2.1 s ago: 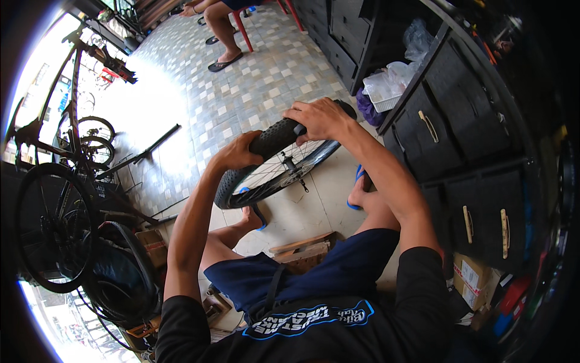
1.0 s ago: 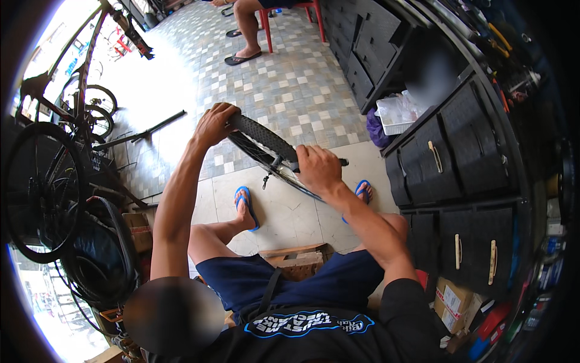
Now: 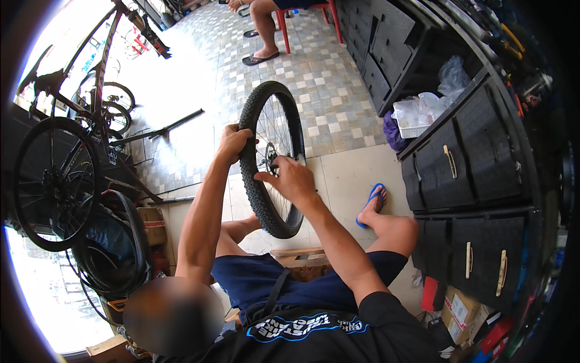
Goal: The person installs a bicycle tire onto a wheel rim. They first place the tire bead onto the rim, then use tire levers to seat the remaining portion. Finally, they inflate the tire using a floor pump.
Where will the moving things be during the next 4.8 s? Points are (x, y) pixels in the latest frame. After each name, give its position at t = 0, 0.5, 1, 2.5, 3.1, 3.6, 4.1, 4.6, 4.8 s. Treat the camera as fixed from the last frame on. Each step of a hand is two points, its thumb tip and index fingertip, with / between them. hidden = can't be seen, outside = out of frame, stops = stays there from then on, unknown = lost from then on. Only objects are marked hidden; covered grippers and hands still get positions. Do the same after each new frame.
bicycle wheel with knobby black tire: (273, 159) (275, 158) (272, 160) (286, 155) (292, 141) (296, 150) (295, 150) (293, 153) (293, 156)
black tire lever: (275, 166) (285, 135) (267, 142) (299, 112) (292, 98) (301, 108) (301, 107) (302, 106) (307, 109)
left hand: (252, 134)/(252, 132) (254, 138)/(254, 135) (254, 143)/(256, 138) (264, 183)/(260, 173) (261, 190)/(265, 179) (263, 193)/(267, 184) (264, 193)/(269, 182) (265, 200)/(270, 192) (266, 206)/(270, 199)
right hand: (256, 176)/(278, 166) (282, 138)/(286, 133) (262, 146)/(262, 138) (295, 99)/(299, 98) (285, 98)/(289, 97) (297, 104)/(300, 103) (298, 96)/(302, 95) (298, 96)/(300, 97) (305, 92)/(307, 94)

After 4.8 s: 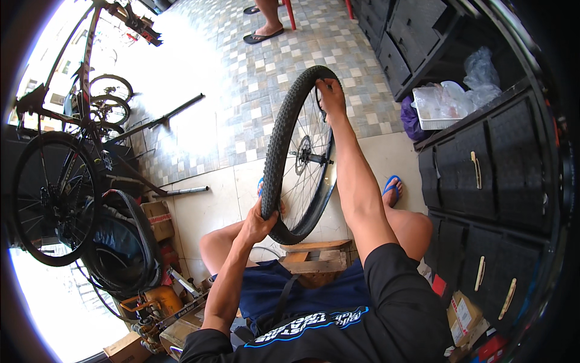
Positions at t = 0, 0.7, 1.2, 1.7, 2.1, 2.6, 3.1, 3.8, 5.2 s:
bicycle wheel with knobby black tire: (305, 155) (305, 155) (309, 149) (304, 160) (308, 163) (305, 166) (303, 170) (307, 139) (306, 154)
black tire lever: (320, 98) (324, 100) (315, 101) (306, 113) (313, 113) (313, 107) (318, 110) (301, 117) (323, 90)
left hand: (276, 214)/(280, 205) (272, 224)/(272, 211) (275, 213)/(267, 204) (287, 156)/(279, 158) (280, 178)/(277, 173) (278, 186)/(274, 184) (276, 202)/(270, 203) (297, 219)/(290, 202) (287, 186)/(284, 185)
right hand: (317, 79)/(319, 80) (322, 79)/(323, 81) (311, 88)/(313, 88) (299, 110)/(303, 109) (307, 107)/(311, 106) (310, 95)/(315, 97) (316, 90)/(317, 93) (292, 116)/(297, 114) (317, 86)/(321, 85)

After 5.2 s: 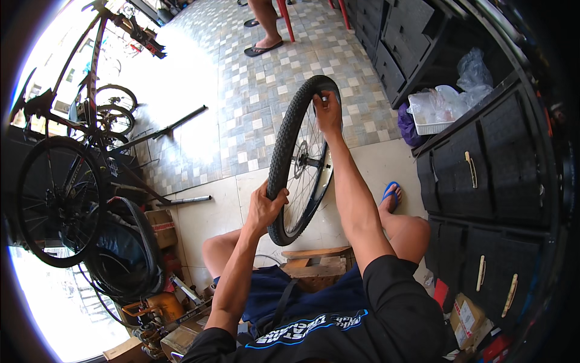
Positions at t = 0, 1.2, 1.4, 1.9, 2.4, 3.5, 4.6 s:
bicycle wheel with knobby black tire: (304, 161) (301, 169) (306, 160) (306, 165) (308, 172) (304, 169) (296, 171)
black tire lever: (319, 100) (314, 115) (308, 110) (289, 152) (312, 122) (307, 119) (281, 144)
left hand: (285, 191)/(282, 191) (270, 181)/(261, 182) (269, 193)/(260, 192) (274, 165)/(267, 154) (280, 182)/(275, 181) (277, 229)/(267, 216) (261, 162)/(259, 150)
right hand: (313, 96)/(317, 95) (311, 103)/(314, 102) (302, 107)/(304, 104) (279, 153)/(283, 144) (305, 123)/(311, 117) (300, 118)/(304, 115) (270, 145)/(276, 137)

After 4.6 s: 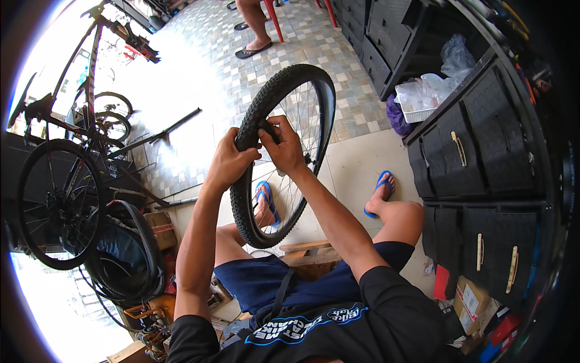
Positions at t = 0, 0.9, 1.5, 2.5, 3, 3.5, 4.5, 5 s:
bicycle wheel with knobby black tire: (285, 156) (285, 170) (283, 165) (291, 144) (284, 158) (286, 173) (289, 163) (286, 149)
black tire lever: (270, 132) (304, 106) (315, 99) (277, 123) (267, 133) (280, 122) (288, 107) (272, 130)
left hand: (252, 149)/(250, 139) (254, 172)/(256, 169) (246, 189)/(247, 182) (260, 159)/(245, 143) (253, 152)/(253, 153) (254, 176)/(251, 176) (253, 222)/(252, 215) (246, 176)/(227, 158)
right hand: (260, 133)/(266, 125) (302, 94)/(306, 94) (319, 78)/(314, 79) (266, 122)/(272, 117) (260, 135)/(264, 128) (273, 121)/(278, 116) (282, 103)/(285, 103) (260, 130)/(266, 125)

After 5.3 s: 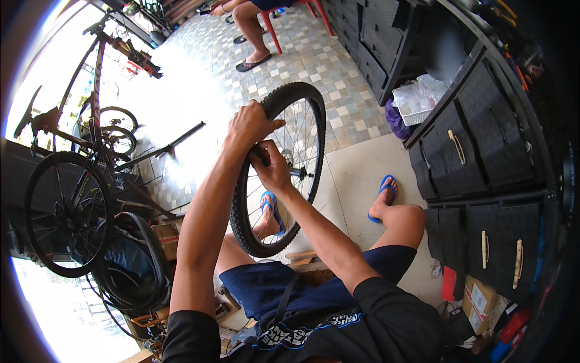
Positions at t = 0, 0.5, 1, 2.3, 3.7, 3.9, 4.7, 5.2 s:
bicycle wheel with knobby black tire: (283, 170) (285, 170) (289, 155) (229, 135) (229, 186) (236, 191) (237, 210) (238, 216)
black tire lever: (260, 156) (252, 164) (414, 183) hidden hidden hidden hidden hidden
left hand: (280, 124)/(255, 112) (261, 124)/(246, 127) (255, 123)/(244, 121) (39, 78)/(55, 65) (87, 147)/(93, 143) (92, 156)/(103, 155) (103, 158)/(109, 159) (107, 163)/(105, 150)
right hand: (252, 155)/(255, 148) (242, 165)/(246, 157) (399, 175)/(417, 163) (391, 135)/(384, 125) (430, 119)/(419, 98) (421, 99)/(427, 71) (399, 113)/(410, 72) (423, 99)/(411, 77)

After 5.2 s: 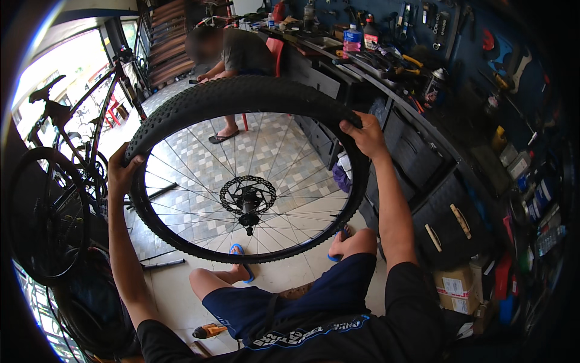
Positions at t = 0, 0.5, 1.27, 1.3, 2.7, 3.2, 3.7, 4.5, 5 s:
bicycle wheel with knobby black tire: (248, 196) (252, 207) (259, 223) (259, 223) (265, 221) (266, 219) (268, 217) (270, 209) (272, 214)
left hand: (144, 156)/(139, 150) (151, 163)/(150, 169) (171, 165)/(162, 166) (170, 163)/(162, 168) (190, 154)/(179, 159) (290, 138)/(273, 106) (294, 137)/(273, 137) (284, 143)/(273, 132) (298, 123)/(281, 131)
right hand: (338, 123)/(336, 120) (330, 134)/(337, 117) (333, 138)/(341, 140) (332, 139)/(341, 138) (306, 137)/(316, 128) (309, 134)/(319, 131) (306, 135)/(316, 129) (296, 137)/(309, 133) (303, 126)/(317, 132)

